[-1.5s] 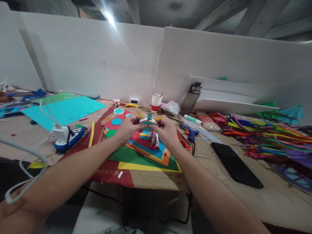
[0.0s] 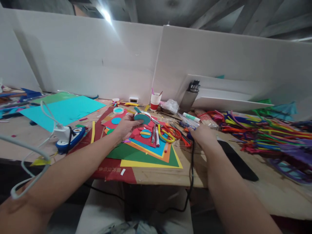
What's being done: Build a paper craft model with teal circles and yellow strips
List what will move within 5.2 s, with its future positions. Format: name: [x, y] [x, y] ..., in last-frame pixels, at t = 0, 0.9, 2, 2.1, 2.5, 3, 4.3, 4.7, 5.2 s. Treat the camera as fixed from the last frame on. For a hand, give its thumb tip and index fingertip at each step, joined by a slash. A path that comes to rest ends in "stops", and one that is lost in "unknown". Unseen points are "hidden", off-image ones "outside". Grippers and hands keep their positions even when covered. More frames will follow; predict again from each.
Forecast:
teal round paper craft model: [142, 118] [147, 125] [146, 121] [146, 121] [146, 122] [146, 122] [138, 109] [133, 107] [134, 110]
blue hot glue gun: [187, 127] hidden [179, 115] [179, 115] [178, 116] [178, 116] hidden [193, 131] [193, 131]
left hand: [145, 120]/[141, 118] [146, 127]/[148, 125] [143, 126]/[146, 122] [143, 126]/[146, 121] [143, 126]/[146, 122] [143, 127]/[145, 123] [140, 112]/[136, 108] [136, 109]/[132, 108] [135, 111]/[132, 110]

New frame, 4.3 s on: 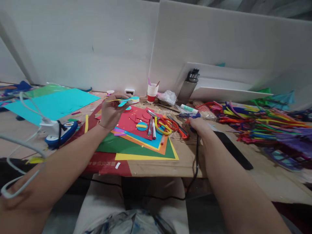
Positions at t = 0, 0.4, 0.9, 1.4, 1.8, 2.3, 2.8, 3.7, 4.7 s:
teal round paper craft model: [131, 100] [126, 99] [128, 102] [128, 103] [129, 104] [132, 108] [131, 115] [131, 118] [133, 105]
short yellow paper strip: [141, 125] [141, 125] [141, 125] [139, 126] [139, 124] [148, 110] [146, 112] [142, 115] [147, 110]
left hand: [133, 104]/[128, 99] [129, 101]/[126, 100] [129, 103]/[126, 102] [129, 104]/[127, 103] [130, 105]/[127, 105] [132, 110]/[131, 108] [129, 114]/[126, 111] [132, 120]/[126, 113] [133, 108]/[134, 107]

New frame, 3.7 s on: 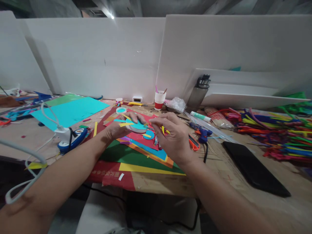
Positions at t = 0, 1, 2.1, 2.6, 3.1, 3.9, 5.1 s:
teal round paper craft model: [137, 127] [139, 113] [142, 115] [141, 115] [142, 116] [144, 127] [139, 113]
blue hot glue gun: [202, 133] [202, 133] [202, 133] [202, 133] [202, 133] [202, 133] [197, 128]
short yellow paper strip: [147, 125] [153, 119] [153, 121] [152, 120] [153, 122] hidden [149, 119]
left hand: [138, 128]/[132, 122] [140, 116]/[141, 115] [144, 117]/[143, 117] [142, 116]/[141, 116] [144, 117]/[144, 117] [145, 133]/[143, 125] [138, 115]/[135, 114]
right hand: [154, 123]/[149, 122] [152, 124]/[153, 113] [155, 125]/[153, 114] [159, 116]/[156, 115] [158, 115]/[155, 115] [163, 118]/[151, 127] [193, 132]/[201, 127]

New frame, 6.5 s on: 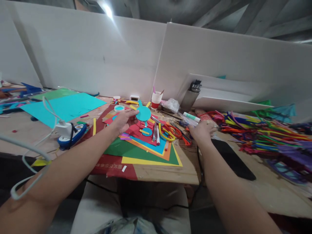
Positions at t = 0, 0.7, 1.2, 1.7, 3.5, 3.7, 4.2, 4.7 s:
teal round paper craft model: [143, 114] [150, 121] [152, 125] [151, 124] [142, 113] [141, 112] [144, 111] [149, 125]
blue hot glue gun: [188, 127] [196, 127] [196, 127] [196, 127] hidden hidden [187, 127] [189, 125]
short yellow paper strip: [152, 121] hidden hidden hidden [150, 119] [151, 120] [154, 123] [159, 129]
left hand: [139, 111]/[137, 112] [146, 121]/[144, 116] [145, 125]/[144, 119] [146, 124]/[143, 118] [137, 113]/[137, 113] [137, 112]/[136, 112] [142, 114]/[140, 109] [145, 124]/[143, 120]
right hand: [188, 124]/[196, 121] [161, 123]/[160, 121] [165, 126]/[162, 126] [165, 125]/[163, 126] [179, 115]/[180, 123] [179, 117]/[180, 123] [183, 133]/[186, 131] [186, 122]/[191, 126]

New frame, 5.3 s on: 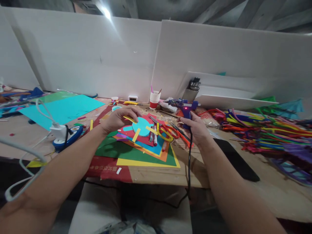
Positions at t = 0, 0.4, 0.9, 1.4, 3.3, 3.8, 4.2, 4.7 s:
teal round paper craft model: [142, 126] [141, 127] [142, 127] [142, 128] [133, 103] [131, 102] [136, 109] [133, 117]
blue hot glue gun: [184, 108] [175, 117] [171, 119] hidden [185, 128] [188, 130] stops
short yellow paper strip: [142, 132] [142, 132] [142, 132] [142, 132] [142, 132] [142, 132] [146, 128] [150, 123]
left hand: [138, 126]/[135, 120] [136, 125]/[136, 121] [137, 126]/[136, 121] [138, 125]/[139, 124] [130, 107]/[127, 106] [128, 105]/[126, 106] [134, 111]/[130, 111] [132, 118]/[131, 112]
right hand: [179, 119]/[181, 115] [171, 123]/[171, 124] [170, 126]/[169, 127] unknown

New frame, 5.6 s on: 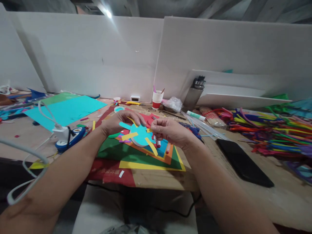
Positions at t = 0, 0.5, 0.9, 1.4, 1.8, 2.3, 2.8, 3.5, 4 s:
teal round paper craft model: [141, 135] [141, 135] [144, 110] [142, 106] [142, 108] [143, 108] [143, 109] [146, 116] [147, 119]
short yellow paper strip: [152, 146] [152, 146] [149, 132] [146, 119] [148, 120] [148, 120] [148, 121] hidden hidden
short yellow paper strip: [150, 131] [149, 132] [151, 122] [153, 112] [153, 113] [154, 113] [154, 114] hidden hidden
left hand: [137, 129]/[138, 126] [138, 129]/[138, 126] [139, 115]/[138, 111] [137, 110]/[136, 111] [140, 112]/[137, 112] [140, 113]/[138, 112] [141, 113]/[139, 113] [142, 115]/[139, 116] [148, 119]/[146, 119]
right hand: [150, 127]/[153, 131] [147, 129]/[153, 133] [158, 111]/[156, 116] [152, 118]/[153, 114] [152, 118]/[152, 114] [152, 118]/[153, 115] [152, 118]/[152, 114] [153, 114]/[152, 115] [148, 122]/[148, 121]

